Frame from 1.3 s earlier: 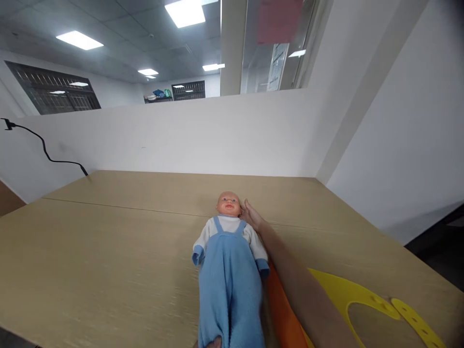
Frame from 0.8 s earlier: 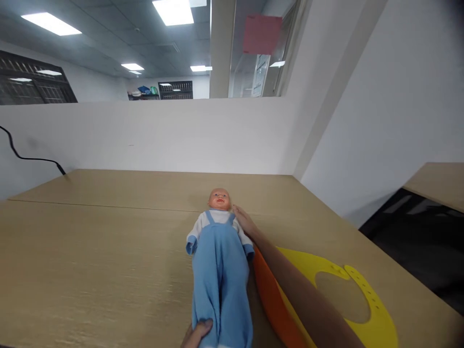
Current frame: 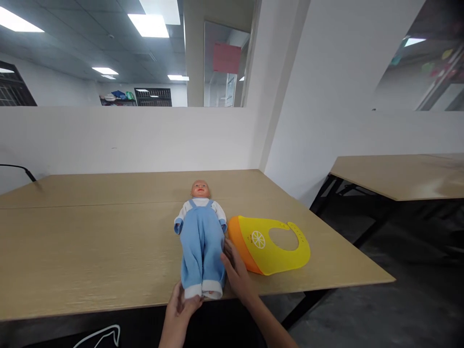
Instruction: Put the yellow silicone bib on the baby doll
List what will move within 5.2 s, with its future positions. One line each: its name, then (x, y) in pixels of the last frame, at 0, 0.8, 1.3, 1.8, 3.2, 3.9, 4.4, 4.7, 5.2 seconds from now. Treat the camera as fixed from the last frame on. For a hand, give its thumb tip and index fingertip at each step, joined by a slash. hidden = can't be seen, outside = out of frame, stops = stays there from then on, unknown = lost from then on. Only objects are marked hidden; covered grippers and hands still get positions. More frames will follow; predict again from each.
left hand: (198, 290)/(192, 275) (190, 293)/(202, 281) (200, 304)/(200, 299) (203, 292)/(205, 282) (199, 295)/(197, 290) (199, 296)/(195, 287) (204, 305)/(204, 294) (201, 306)/(202, 300) (202, 298)/(202, 289)
right hand: (223, 254)/(224, 237) (214, 294)/(210, 276) (216, 295)/(213, 274) (214, 294)/(214, 276) (213, 293)/(218, 268) stops

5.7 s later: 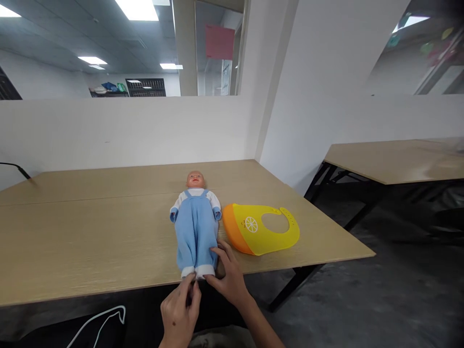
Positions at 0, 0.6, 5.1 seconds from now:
left hand: (194, 283)/(195, 272) (187, 272)/(194, 259) (172, 264)/(189, 264)
right hand: (209, 273)/(212, 250) (215, 271)/(216, 250) (279, 212)/(276, 210)

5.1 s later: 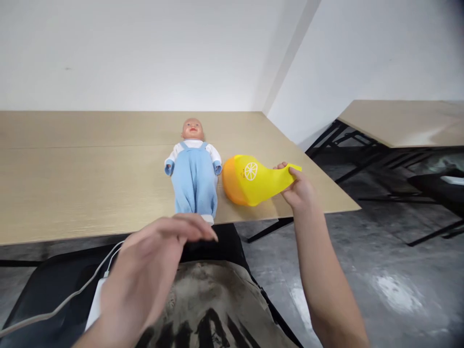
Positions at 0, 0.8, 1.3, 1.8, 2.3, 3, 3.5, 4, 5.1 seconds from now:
yellow silicone bib with orange pocket: (254, 180) (269, 219) (206, 153) (193, 155) stops
left hand: (168, 224)/(190, 223) (196, 179)/(201, 197) (178, 129)/(181, 126) (180, 137)/(180, 138) unknown
right hand: (287, 168)/(284, 166) (357, 135)/(338, 121) (223, 99)/(221, 99) (210, 133)/(210, 134) (203, 138)/(203, 141) (201, 138)/(198, 136) stops

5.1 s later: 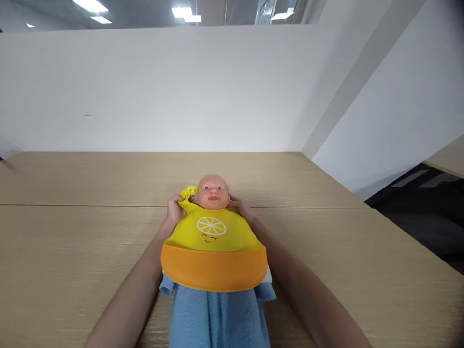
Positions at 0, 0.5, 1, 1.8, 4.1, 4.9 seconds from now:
left hand: (186, 196)/(190, 194) (191, 199)/(188, 188) (193, 199)/(190, 189) (195, 197)/(198, 191) (192, 198)/(191, 200) (190, 201)/(191, 205)

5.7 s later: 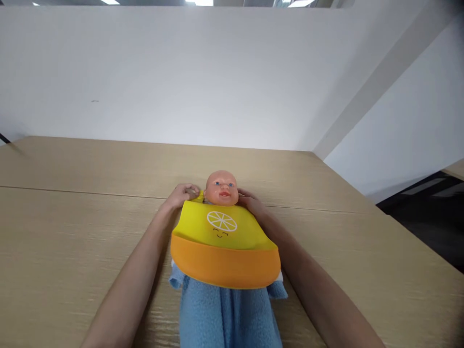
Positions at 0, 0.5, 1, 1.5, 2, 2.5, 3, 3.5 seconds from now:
yellow silicone bib with orange pocket: (223, 239) (223, 238) (224, 238) (223, 236) (222, 235) (220, 231) stops
left hand: (202, 196)/(201, 196) (196, 204)/(202, 196) (198, 204)/(201, 197) (197, 202)/(204, 196) (195, 208)/(200, 203) (195, 211)/(200, 200) (194, 217)/(197, 200) (192, 212)/(196, 209)
right hand: (233, 200)/(227, 194) (243, 205)/(236, 201) (247, 210)/(238, 203) (245, 206)/(238, 204) (245, 211)/(238, 206) (247, 214)/(241, 207) (253, 212)/(246, 204) (249, 209)/(247, 206)

